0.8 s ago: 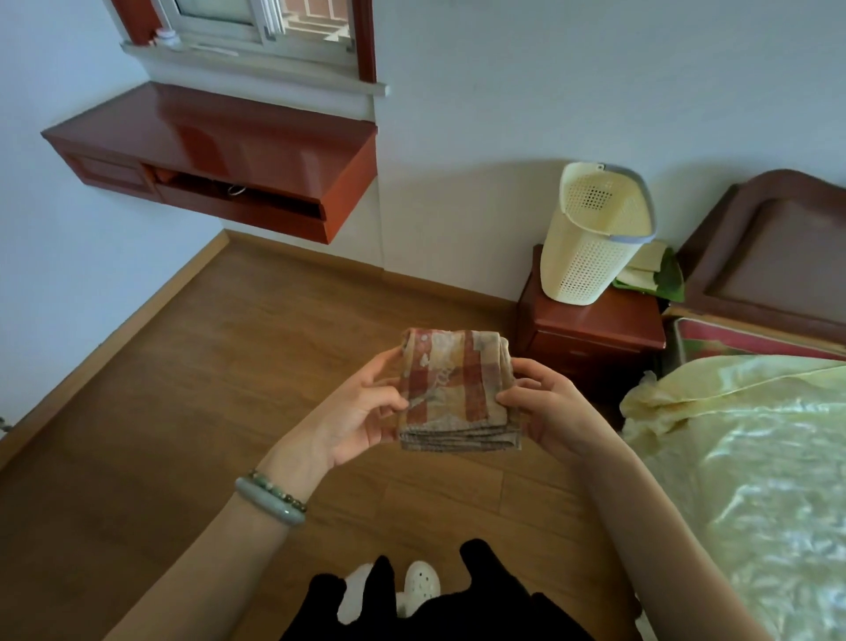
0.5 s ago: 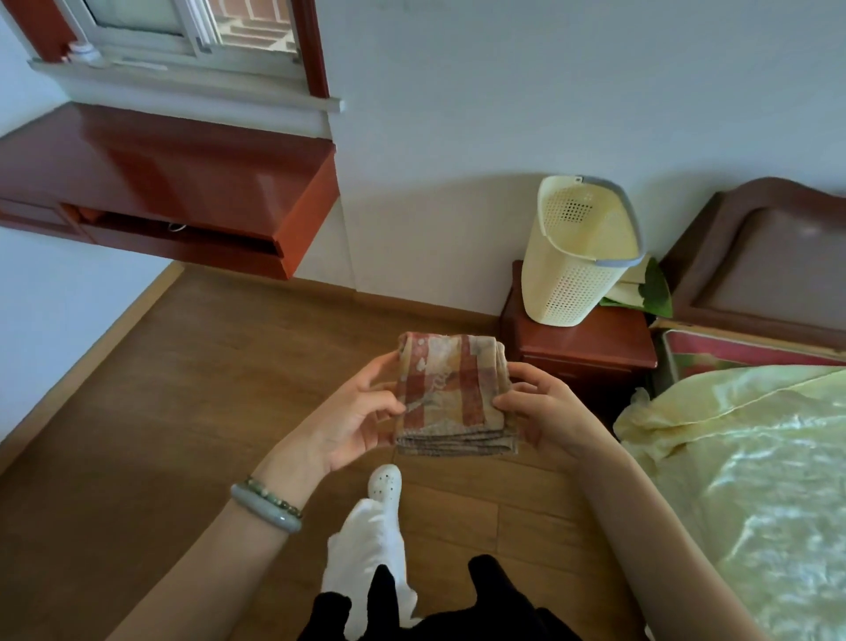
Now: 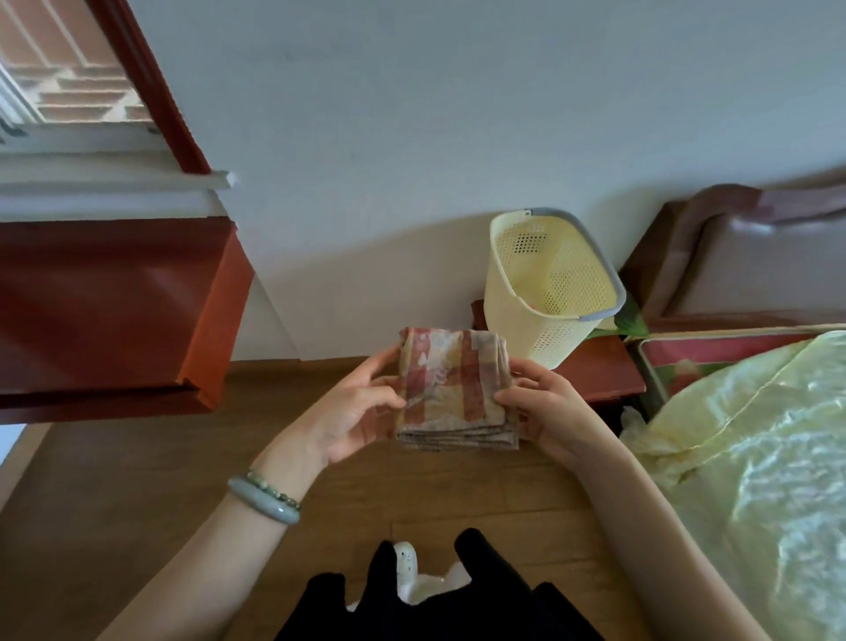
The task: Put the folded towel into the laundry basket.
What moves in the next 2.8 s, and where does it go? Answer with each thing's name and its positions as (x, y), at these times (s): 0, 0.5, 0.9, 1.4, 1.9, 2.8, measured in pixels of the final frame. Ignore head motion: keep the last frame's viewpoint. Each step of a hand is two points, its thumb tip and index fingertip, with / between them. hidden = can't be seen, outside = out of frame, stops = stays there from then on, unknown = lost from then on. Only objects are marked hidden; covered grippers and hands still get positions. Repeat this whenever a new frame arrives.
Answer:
folded red and beige striped towel: (455, 387) (486, 279) (532, 219) (555, 226) (540, 272) (527, 320)
left hand: (412, 402)/(418, 350) (455, 279)/(463, 253) (509, 203)/(517, 197) (535, 212)/(553, 205) (526, 254)/(545, 256) (519, 311)/(532, 310)
right hand: (492, 400)/(482, 371) (513, 289)/(510, 272) (554, 231)/(553, 220) (567, 235)/(577, 231) (544, 286)/(556, 287) (529, 330)/(540, 330)

